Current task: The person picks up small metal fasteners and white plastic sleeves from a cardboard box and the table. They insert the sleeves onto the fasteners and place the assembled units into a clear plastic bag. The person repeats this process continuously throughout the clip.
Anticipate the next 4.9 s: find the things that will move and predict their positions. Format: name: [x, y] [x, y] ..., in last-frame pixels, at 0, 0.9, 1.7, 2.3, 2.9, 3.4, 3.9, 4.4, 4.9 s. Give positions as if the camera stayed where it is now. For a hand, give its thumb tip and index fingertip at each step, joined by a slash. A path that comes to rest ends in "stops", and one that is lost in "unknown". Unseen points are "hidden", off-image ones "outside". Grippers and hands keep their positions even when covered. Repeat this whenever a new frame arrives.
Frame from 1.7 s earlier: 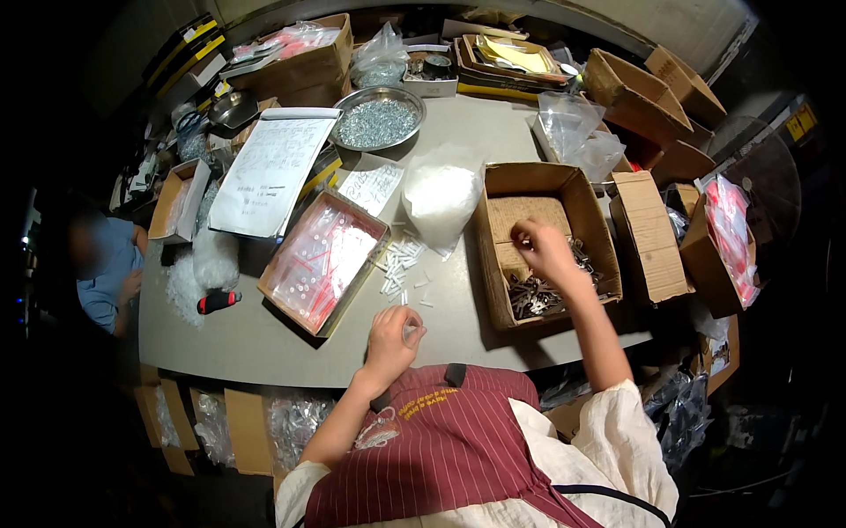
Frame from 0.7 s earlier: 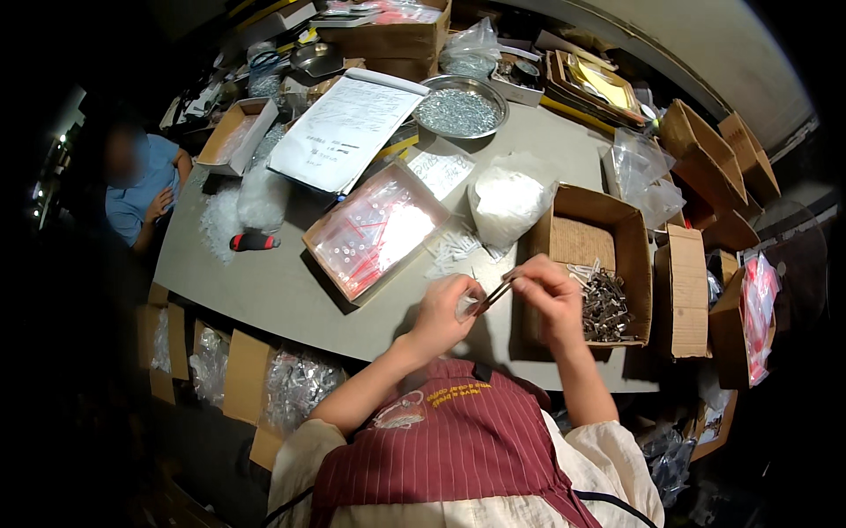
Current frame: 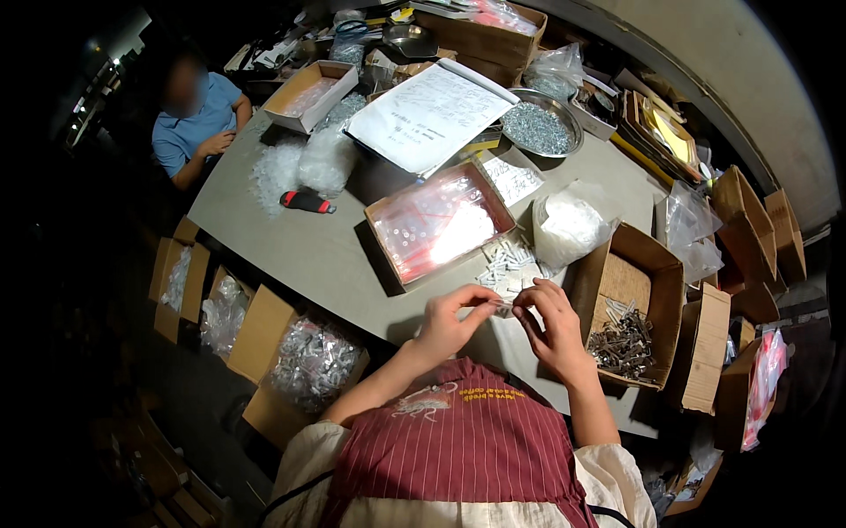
small clear zip bag: [502, 309] [430, 339] hidden hidden hidden hidden hidden hidden hidden
small clear zip bag: hidden hidden [467, 202] [455, 282] [462, 325] [459, 324] [470, 314] [472, 314] [481, 321]
small white plastic sleeves: hidden hidden hidden hidden [522, 308] [512, 302] [517, 305] [506, 312] [494, 322]
left hand: [492, 306]/[493, 296] [411, 330]/[408, 331] [296, 378]/[297, 377] [441, 298]/[434, 259] [453, 312]/[453, 310] [464, 321]/[455, 317] [474, 319]/[469, 307] [474, 322]/[470, 307] [471, 326]/[478, 308]
right hand: [519, 311]/[522, 305] [448, 337]/[448, 332] [472, 212]/[472, 205] [479, 292]/[470, 287] [521, 310]/[529, 307] [515, 314]/[516, 307] [514, 318]/[522, 312] [504, 324]/[511, 313] [507, 331]/[498, 309]

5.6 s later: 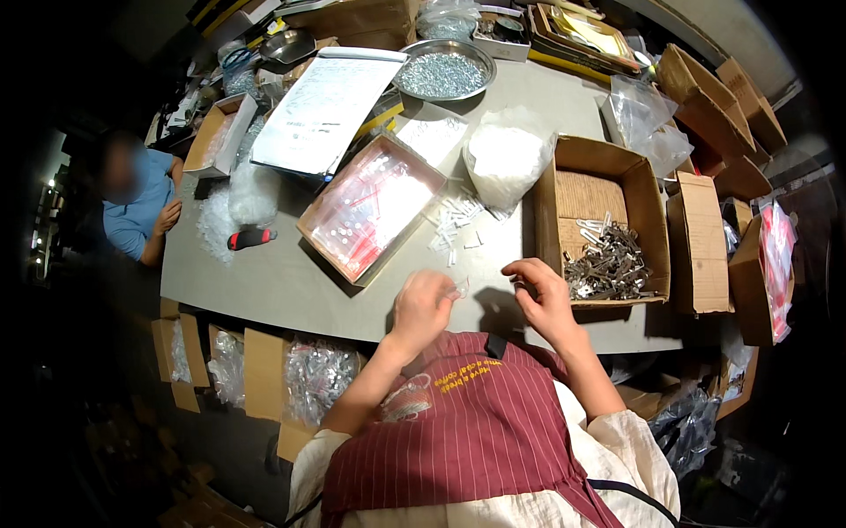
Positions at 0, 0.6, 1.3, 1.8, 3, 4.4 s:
small clear zip bag: [457, 289] [464, 296] [464, 292] [457, 296] [485, 281] [449, 292]
flat metal fasteners: hidden hidden hidden [599, 221] [518, 268] [451, 296]
left hand: [451, 294]/[446, 286] [465, 306]/[467, 285] [461, 296]/[468, 267] [470, 301]/[465, 288] [507, 280]/[494, 266] [440, 282]/[436, 278]
right hand: [520, 292]/[507, 273] [498, 315]/[496, 302] [502, 326]/[470, 303] [600, 216]/[607, 211] [547, 254]/[532, 247] [458, 294]/[460, 279]

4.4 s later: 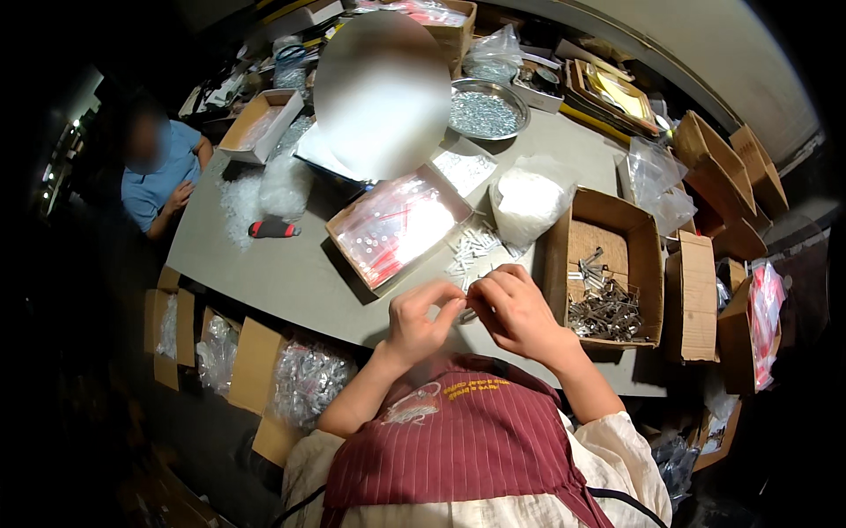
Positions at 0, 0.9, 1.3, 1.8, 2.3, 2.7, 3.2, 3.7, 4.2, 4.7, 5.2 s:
small clear zip bag: [467, 310] [319, 375] hidden hidden hidden hidden hidden hidden hidden hidden hidden
small clear zip bag: hidden hidden [403, 232] [383, 280] [378, 334] [376, 334] [322, 340] [378, 328] [380, 338] [380, 336] [379, 329]
small white plastic sleeves: hidden hidden hidden hidden hidden hidden hidden [499, 270] [484, 276] [478, 278] [475, 283]
left hand: [460, 300]/[457, 296] [281, 346]/[293, 347] [319, 385]/[316, 384] [374, 310]/[372, 298] [374, 333]/[378, 323] [372, 335]/[378, 322] [318, 337]/[323, 328] [367, 334]/[374, 328] [377, 332]/[380, 329] [379, 329]/[379, 324] [375, 326]/[375, 322]
right hand: [475, 313]/[479, 299] [369, 277]/[376, 264] [398, 237]/[403, 233] [406, 283]/[397, 275] [490, 311]/[488, 295] [483, 277]/[492, 263] [500, 277]/[502, 265] [497, 276]/[498, 264] [489, 287]/[481, 271] [487, 287]/[476, 273] [484, 296]/[476, 277]

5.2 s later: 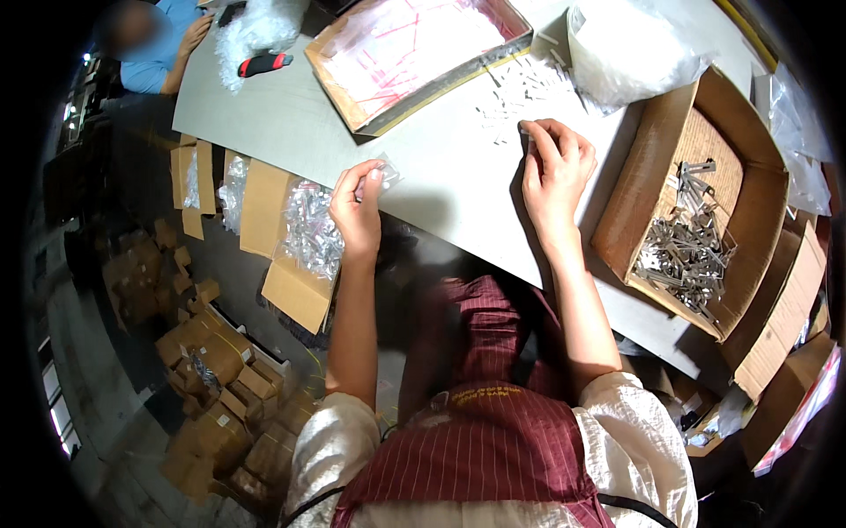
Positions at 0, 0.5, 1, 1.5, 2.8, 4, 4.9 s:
small clear zip bag: [382, 174] hidden hidden hidden [438, 167] [493, 212] [496, 148]
flat metal fasteners: hidden hidden hidden hidden [683, 185] [494, 210] [495, 161]
small white plastic sleeves: [525, 135] [532, 139] [509, 171] hidden hidden hidden hidden
left hand: [376, 171]/[378, 164] [381, 201]/[380, 192] [456, 208]/[445, 204] [439, 216]/[439, 201] [458, 174]/[456, 150] [530, 206]/[535, 167] [475, 150]/[480, 135]
right hand: [535, 156]/[527, 127] [534, 147]/[542, 138] [505, 178]/[519, 173] [469, 230]/[452, 198] [702, 187]/[711, 193] [531, 188]/[552, 169] [546, 186]/[533, 154]

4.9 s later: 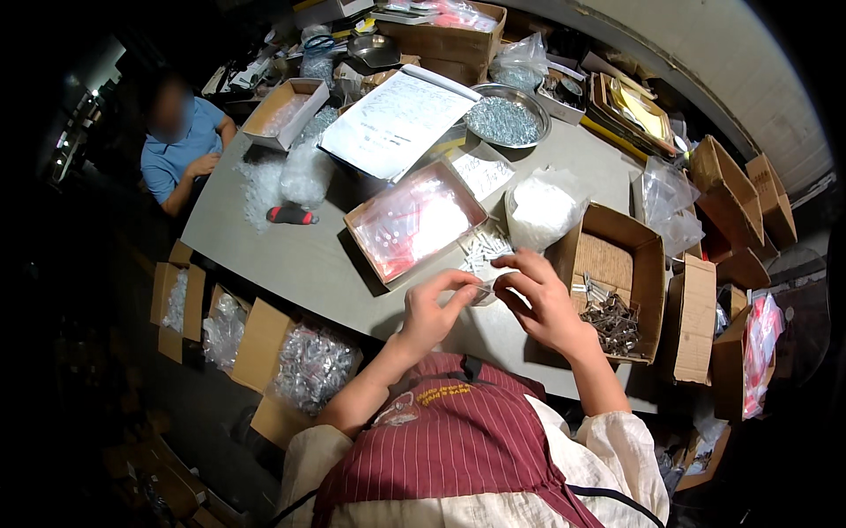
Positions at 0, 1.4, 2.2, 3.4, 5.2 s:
small clear zip bag: hidden [420, 220] [420, 291] [457, 305] [430, 320]
small white plastic sleeves: hidden hidden [478, 277] [466, 300] hidden
left hand: [472, 290]/[473, 282] [308, 367]/[299, 358] [416, 284]/[418, 278] [455, 308]/[456, 292] [445, 324]/[438, 315]
right hand: [511, 301]/[504, 284] [417, 223]/[422, 218] [475, 279]/[494, 277] [485, 306]/[473, 288] [616, 260]/[624, 260]

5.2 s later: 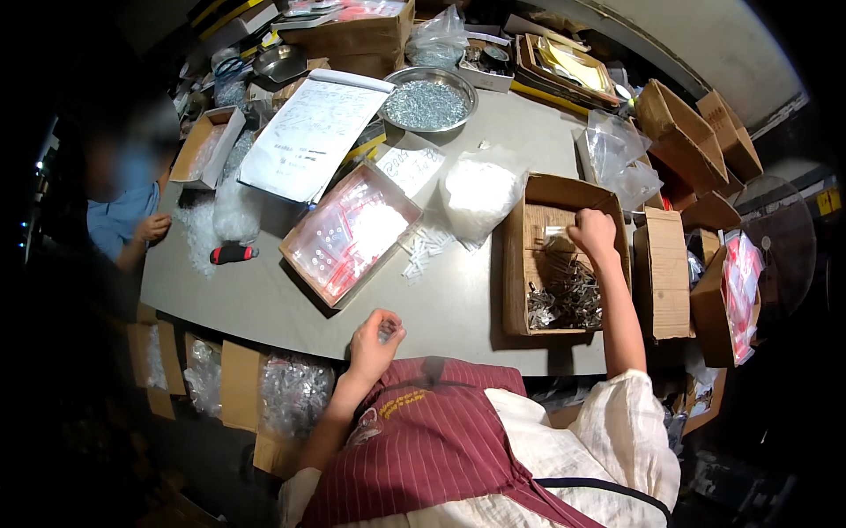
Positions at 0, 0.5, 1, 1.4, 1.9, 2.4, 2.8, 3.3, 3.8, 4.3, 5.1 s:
small clear zip bag: [387, 331] [391, 338] [383, 338] [397, 322] [423, 315] [417, 317] [411, 325] [397, 294] [394, 306] [353, 331] hidden
flat metal fasteners: [559, 231] [554, 226] [529, 214] [526, 223] [487, 261] [425, 314] [418, 336] [407, 300] [381, 318] [357, 334] hidden
left hand: [403, 332]/[394, 324] [405, 335]/[398, 327] [397, 336]/[390, 328] [410, 322]/[404, 311] [434, 315]/[426, 302] [432, 317]/[424, 303] [425, 321]/[436, 295] [381, 278]/[383, 270] [380, 297]/[380, 299] [329, 325]/[335, 323] [289, 354]/[279, 344]
right hand: [570, 227]/[578, 225] [557, 227]/[561, 222] [525, 219]/[537, 214] [523, 225]/[531, 223] [512, 285]/[513, 277] [450, 320]/[434, 307] [422, 308]/[420, 294] [424, 281]/[423, 276] [400, 302]/[400, 286] [375, 329]/[378, 319] [371, 229]/[356, 225]

